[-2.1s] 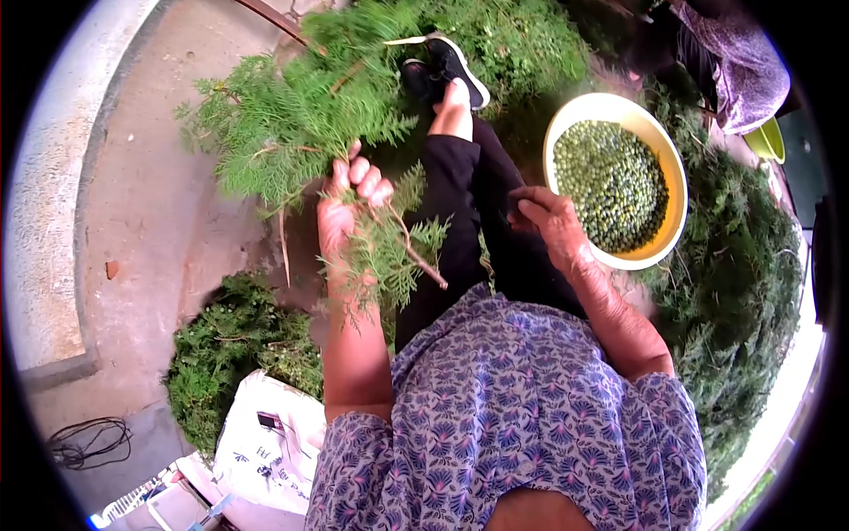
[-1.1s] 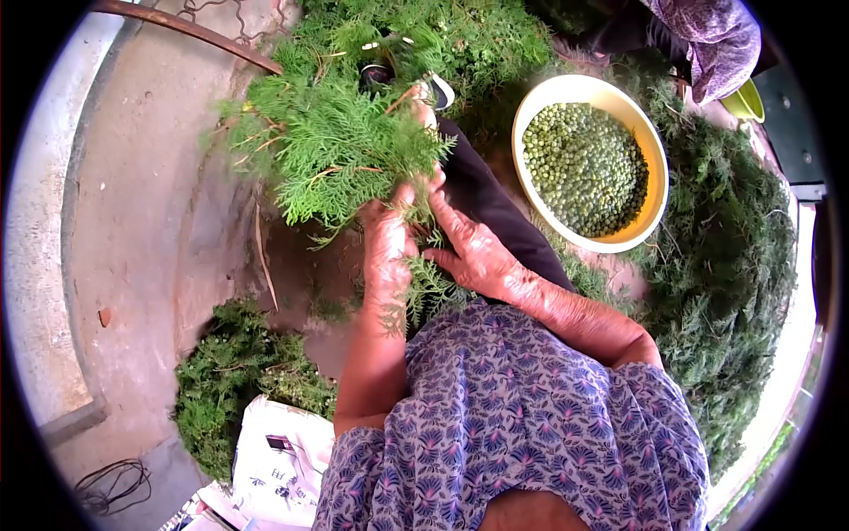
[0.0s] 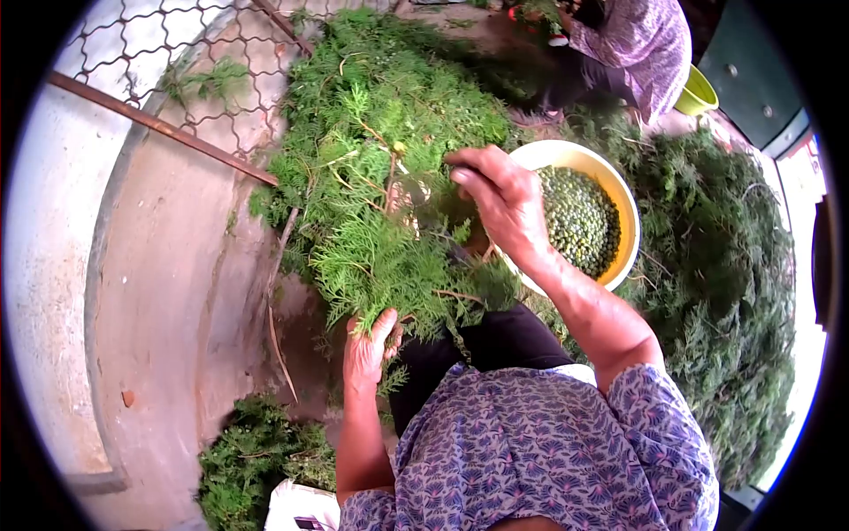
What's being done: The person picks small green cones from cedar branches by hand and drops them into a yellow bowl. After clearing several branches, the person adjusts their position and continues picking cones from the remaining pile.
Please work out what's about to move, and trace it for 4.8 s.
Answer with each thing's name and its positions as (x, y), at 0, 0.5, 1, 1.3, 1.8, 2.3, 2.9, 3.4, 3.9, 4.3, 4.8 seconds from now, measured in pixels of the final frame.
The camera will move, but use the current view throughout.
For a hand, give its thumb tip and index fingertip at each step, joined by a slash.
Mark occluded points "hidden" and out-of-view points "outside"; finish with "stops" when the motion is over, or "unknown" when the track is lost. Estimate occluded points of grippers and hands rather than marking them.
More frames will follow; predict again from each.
large forked cedar branch: (391, 246) (416, 273) (366, 241) (349, 251) (333, 252) (322, 271) (380, 224) (392, 252) (410, 259) (550, 239) hidden
left hand: (393, 309)/(392, 313) (407, 333)/(408, 345) (358, 287)/(379, 295) (336, 269)/(361, 290) (334, 257)/(357, 240) (359, 261)/(376, 238) (407, 294)/(413, 282) (344, 265)/(349, 250) (371, 252)/(358, 255) (448, 302)/(447, 301) (258, 379)/(252, 360)
right hand: (452, 182)/(454, 163) (535, 143)/(530, 139) (564, 195)/(557, 194) (579, 192)/(574, 191) (586, 218)/(587, 214) (436, 315)/(414, 281) (456, 281)/(453, 267) (487, 318)/(480, 302) (499, 323)/(505, 315) (595, 301)/(591, 296) (705, 307)/(703, 306)

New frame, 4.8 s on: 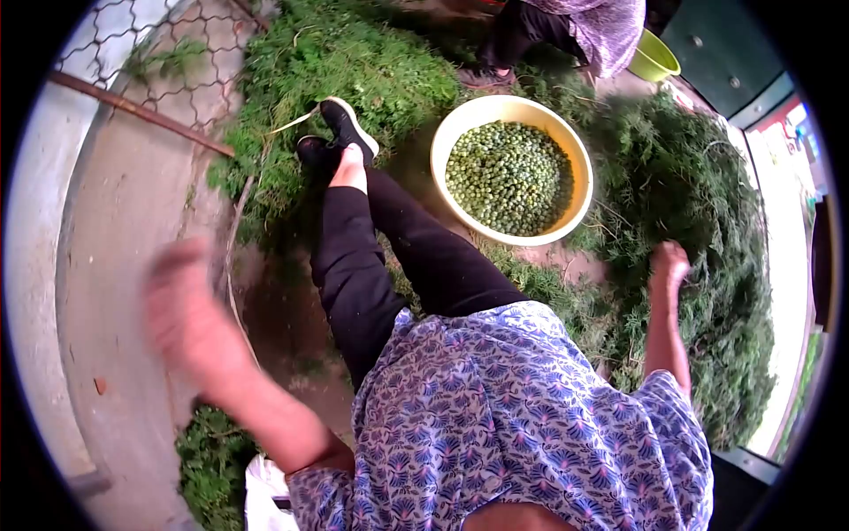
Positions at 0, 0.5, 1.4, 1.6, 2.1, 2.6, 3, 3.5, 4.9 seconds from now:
right hand: (667, 243)/(665, 242) (459, 245)/(451, 237) (449, 254)/(438, 247) (454, 258)/(445, 252) (435, 255)/(424, 250) (473, 218)/(464, 210) (352, 197)/(345, 193) (390, 242)/(390, 243) (329, 167)/(324, 161)

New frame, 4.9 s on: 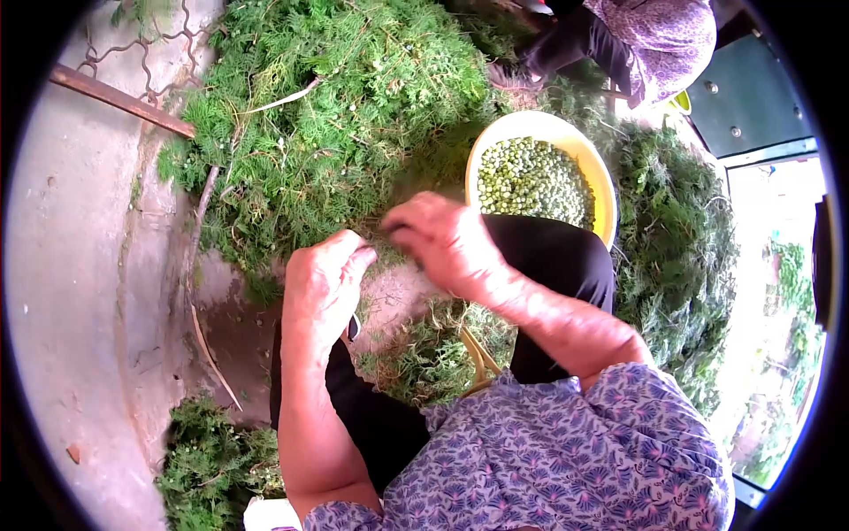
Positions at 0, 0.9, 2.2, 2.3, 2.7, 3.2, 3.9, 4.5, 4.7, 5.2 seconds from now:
bushy cedar branch: hidden (307, 193) (281, 112) (250, 96) (206, 168) (211, 170) (291, 121) (384, 93) (371, 72) (303, 147)
left hand: (373, 253)/(363, 255) (360, 290)/(364, 248) (310, 216)/(299, 196) (264, 186)/(268, 170) (215, 174)/(228, 161) (208, 180)/(229, 165) (293, 195)/(288, 173) (381, 165)/(304, 125) (364, 204)/(303, 125) (297, 192)/(286, 182)
right hand: (400, 233)/(392, 222) (325, 203)/(311, 187) (359, 90)/(356, 92) (350, 100)/(334, 96) (335, 272)/(284, 249) (350, 290)/(345, 285) (327, 124)/(335, 118) (310, 191)/(317, 146) (325, 121)/(306, 123) (296, 199)/(285, 176)

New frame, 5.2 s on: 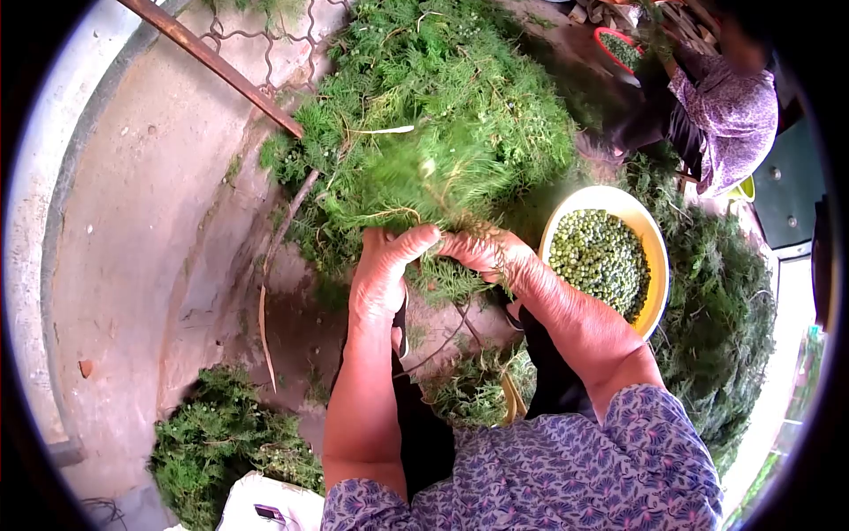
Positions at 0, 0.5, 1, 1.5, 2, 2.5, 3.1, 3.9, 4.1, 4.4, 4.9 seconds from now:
bushy cedar branch: (431, 192) (395, 206) (408, 215) (352, 207) (397, 188) (711, 422) hidden hidden hidden hidden hidden
small cedar sprig: hidden hidden hidden hidden hidden hidden hidden (393, 215) (402, 232) (400, 249) (421, 264)
left hand: (425, 229)/(409, 215) (405, 218)/(395, 201) (439, 221)/(429, 205) (347, 204)/(346, 196) (404, 223)/(388, 195) (264, 248)/(273, 239) (449, 306)/(446, 283) (330, 253)/(333, 242) (322, 251)/(322, 240) (386, 242)/(369, 215) (393, 234)/(395, 223)
right hand: (423, 234)/(407, 209) (482, 173)/(477, 156) (463, 184)/(457, 186) (538, 202)/(559, 153) (439, 234)/(436, 220) (730, 361)/(734, 352) (427, 227)/(421, 208) (405, 202)/(404, 196) (417, 205)/(412, 200) (422, 216)/(410, 213) (432, 182)/(426, 166)

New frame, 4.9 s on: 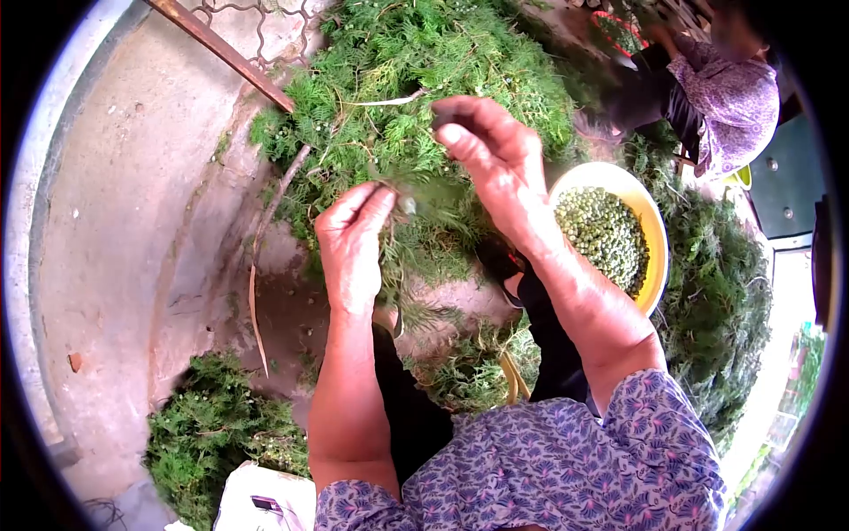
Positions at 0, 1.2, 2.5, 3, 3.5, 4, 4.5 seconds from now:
small cedar sprig: (424, 226) (433, 206) (393, 210) (699, 333) hidden hidden hidden
left hand: (393, 193)/(396, 182) (395, 178)/(389, 164) (332, 186)/(335, 186) (285, 206)/(294, 202) (250, 238)/(259, 234) (253, 250)/(260, 236) (235, 271)/(241, 257)
right hand: (439, 131)/(432, 115) (454, 150)/(450, 147) (457, 210)/(443, 189) (706, 341)/(710, 335) (494, 200)/(488, 189) (389, 234)/(378, 211) (440, 271)/(437, 271)

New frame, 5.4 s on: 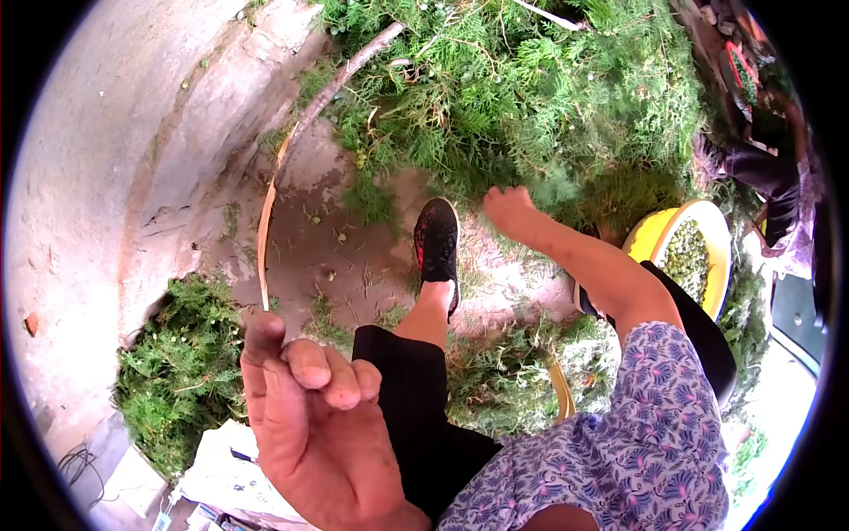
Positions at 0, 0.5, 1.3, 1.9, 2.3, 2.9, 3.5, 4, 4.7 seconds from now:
cedar sprig with cone cluster: hidden (374, 157) (363, 180) (605, 354) (691, 296) (745, 295) (763, 262) (765, 265) (759, 256)
small green cones: hidden hidden hidden (723, 264) (745, 283) (794, 267) (797, 274) (800, 280) hidden
left hand: (265, 374)/(265, 312) (268, 368)/(277, 318) (292, 371)/(278, 315) (663, 297)/(629, 280) (701, 296)/(698, 272) (743, 314)/(742, 312) (750, 312)/(739, 307) (756, 287)/(758, 280) (745, 277)/(747, 289)
right hand: (503, 214)/(497, 202) (420, 178)/(412, 171) (428, 199)/(415, 186) (644, 414)/(654, 400) (755, 300)/(739, 267) (802, 260)/(796, 248) (758, 294)/(753, 283) (803, 277)/(801, 269) (801, 289)/(796, 284)

